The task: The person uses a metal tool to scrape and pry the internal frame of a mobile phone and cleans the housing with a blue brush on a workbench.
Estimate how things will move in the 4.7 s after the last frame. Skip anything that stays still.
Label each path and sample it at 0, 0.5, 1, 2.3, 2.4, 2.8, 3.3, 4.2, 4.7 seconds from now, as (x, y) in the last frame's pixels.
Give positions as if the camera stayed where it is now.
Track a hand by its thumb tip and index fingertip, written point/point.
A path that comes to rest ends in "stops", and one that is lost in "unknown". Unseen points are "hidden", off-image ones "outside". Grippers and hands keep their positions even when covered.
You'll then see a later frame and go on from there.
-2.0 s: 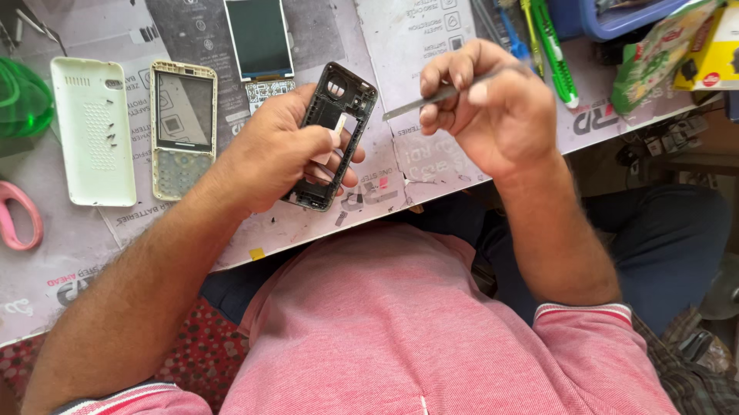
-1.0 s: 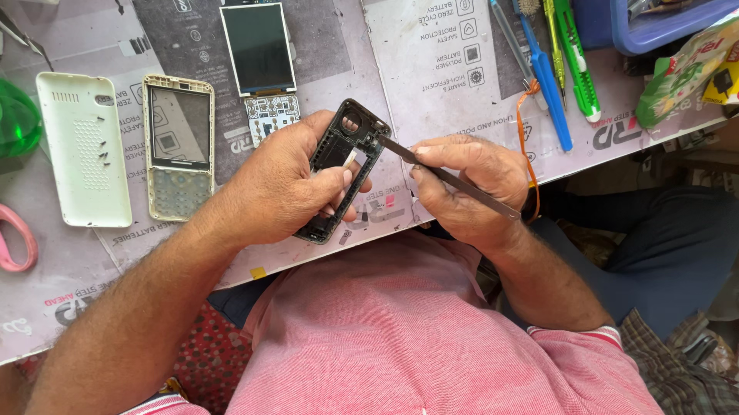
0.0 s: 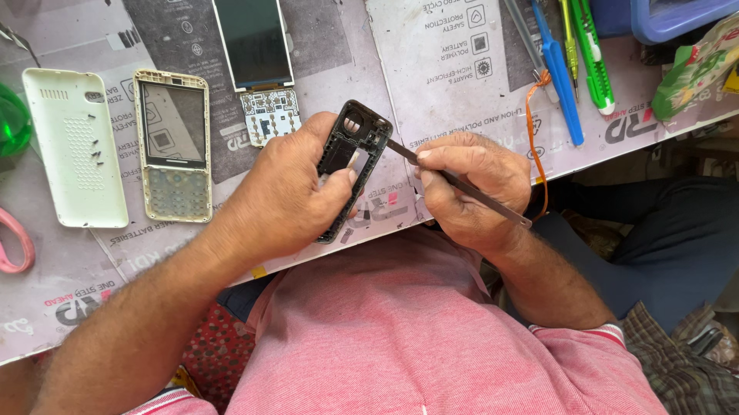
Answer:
black phone inner frame: (344, 172) (344, 169) (342, 167) (332, 154) (332, 150) (336, 180) (339, 180) (338, 175) (336, 174)
flat metal pry tool: (458, 183) (456, 173) (455, 175) (461, 173) (463, 172) (443, 162) (438, 165) (428, 155) (434, 153)
left hand: (348, 174)/(350, 151) (349, 165)/(348, 161) (343, 169)/(344, 110) (337, 121)/(327, 64) (337, 118)/(331, 63) (350, 152)/(348, 100) (354, 152)/(341, 103) (354, 146)/(338, 103) (352, 145)/(333, 101)
right hand: (424, 164)/(429, 156) (422, 159)/(430, 148) (422, 153)/(428, 142) (426, 154)/(434, 143) (427, 154)/(435, 141) (408, 143)/(413, 135) (398, 146)/(399, 139) (393, 139)/(398, 137) (400, 133)/(405, 131)

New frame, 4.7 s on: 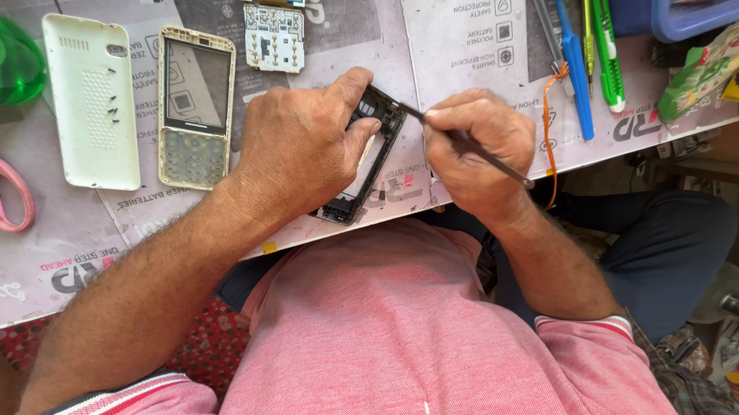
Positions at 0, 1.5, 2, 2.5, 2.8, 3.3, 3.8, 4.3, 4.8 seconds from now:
black phone inner frame: (359, 156) (355, 150) (354, 149) (355, 147) (353, 148) (351, 147) (353, 147) (351, 145) (348, 142)
flat metal pry tool: (464, 142) (456, 177) (439, 185) (442, 191) (436, 185) (430, 206) (444, 191) (445, 203) (425, 218)
right hand: (430, 118)/(438, 117) (418, 153)/(422, 154) (410, 167)/(409, 165) (414, 170)/(411, 166) (409, 168)/(409, 167) (397, 189)/(394, 184) (410, 166)/(411, 166) (396, 194)/(397, 183) (393, 192)/(389, 190)

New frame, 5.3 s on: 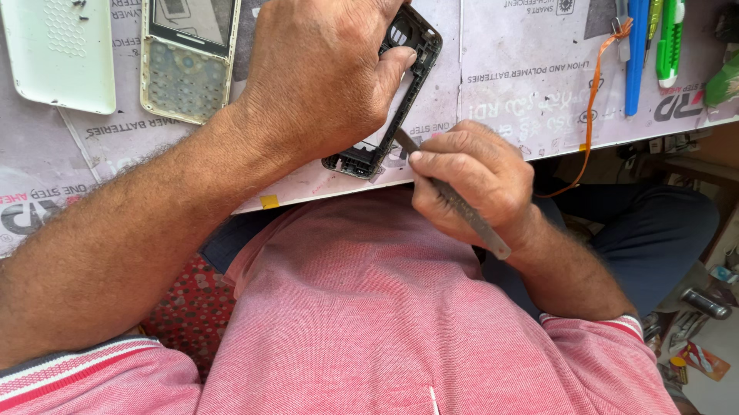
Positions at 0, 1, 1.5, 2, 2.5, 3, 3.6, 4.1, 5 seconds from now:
left hand: (404, 60)/(402, 5) (405, 61)/(388, 27) (398, 54)/(400, 10) (401, 55)/(399, 12) (401, 55)/(408, 6) (399, 58)/(412, 5) (402, 59)/(396, 21) (403, 56)/(396, 18) (404, 56)/(393, 25)
right hand: (418, 161)/(421, 154) (410, 156)/(407, 154) (409, 156)/(426, 150) (410, 152)/(422, 146) (411, 161)/(421, 157) (414, 147)/(429, 146) (407, 167)/(416, 166) (409, 167)/(418, 169) (404, 173)/(418, 175)

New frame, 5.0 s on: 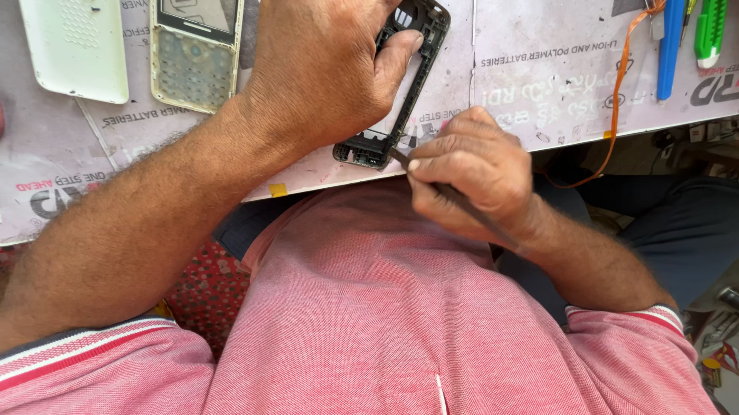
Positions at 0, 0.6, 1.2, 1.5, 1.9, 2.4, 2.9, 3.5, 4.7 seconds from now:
flat metal pry tool: (455, 197) (465, 189) (467, 188) (470, 188) (457, 190) (468, 187) (462, 189) (474, 177) (449, 174)
left hand: (411, 45)/(399, 13) (410, 45)/(398, 14) (412, 43)/(402, 8) (413, 46)/(401, 11) (412, 43)/(404, 7) (410, 43)/(403, 2) (408, 40)/outside (409, 42)/outside (407, 39)/(378, 32)
right hand: (411, 164)/(425, 166) (417, 154)/(427, 155) (417, 163)/(429, 162) (420, 162)/(431, 161) (417, 163)/(426, 163) (425, 151)/(432, 152) (417, 164)/(431, 165) (434, 146)/(444, 144) (402, 155)/(410, 155)

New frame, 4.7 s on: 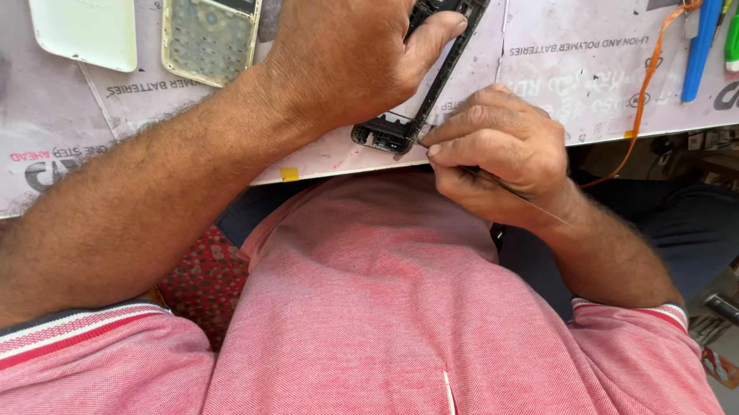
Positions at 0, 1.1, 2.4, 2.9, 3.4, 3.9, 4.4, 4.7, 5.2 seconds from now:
black phone inner frame: (419, 60) (427, 86) (434, 73) (365, 140) (409, 86) (411, 81) (418, 79) stops
flat metal pry tool: (490, 180) (518, 165) (529, 159) (471, 171) (521, 157) (511, 136) (500, 131) (498, 128) (488, 136)
left hand: (452, 24)/(418, 14) (454, 39)/(463, 12) outside (392, 83)/(374, 53) (428, 6)/outside (437, 1)/outside (447, 4)/outside stops
right hand: (436, 155)/(448, 156) (462, 120)/(482, 124) (466, 126)/(498, 119) (423, 152)/(437, 137) (479, 119)/(497, 104) (472, 101)/(493, 88) (459, 97)/(485, 85) (461, 92)/(484, 80) (457, 98)/(477, 83)

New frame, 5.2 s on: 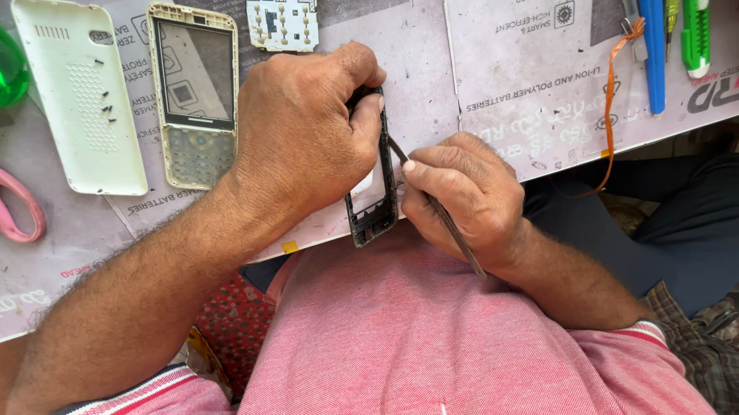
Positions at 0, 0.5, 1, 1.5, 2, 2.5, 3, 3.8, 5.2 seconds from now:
black phone inner frame: (367, 165) (363, 168) (363, 167) (401, 249) (369, 181) (372, 167) stops
flat metal pry tool: (438, 207) (437, 211) (440, 212) (453, 263) (460, 215) (453, 215) (456, 209) (452, 199) (455, 213)
left hand: (377, 94)/(375, 83) (375, 92)/(373, 84) (372, 95)/(371, 83) (408, 197)/(407, 186) (376, 109)/(371, 101) (378, 94)/(372, 88) (382, 99)/(375, 90) (383, 103)/(376, 92) (376, 100)/(377, 86)
right hand: (407, 170)/(413, 166) (406, 175)/(411, 170) (411, 176)/(416, 173) (435, 247)/(433, 235) (433, 192)/(425, 187) (416, 180)/(424, 177) (420, 175)/(429, 172) (418, 167)/(426, 162) (418, 178)/(429, 181)

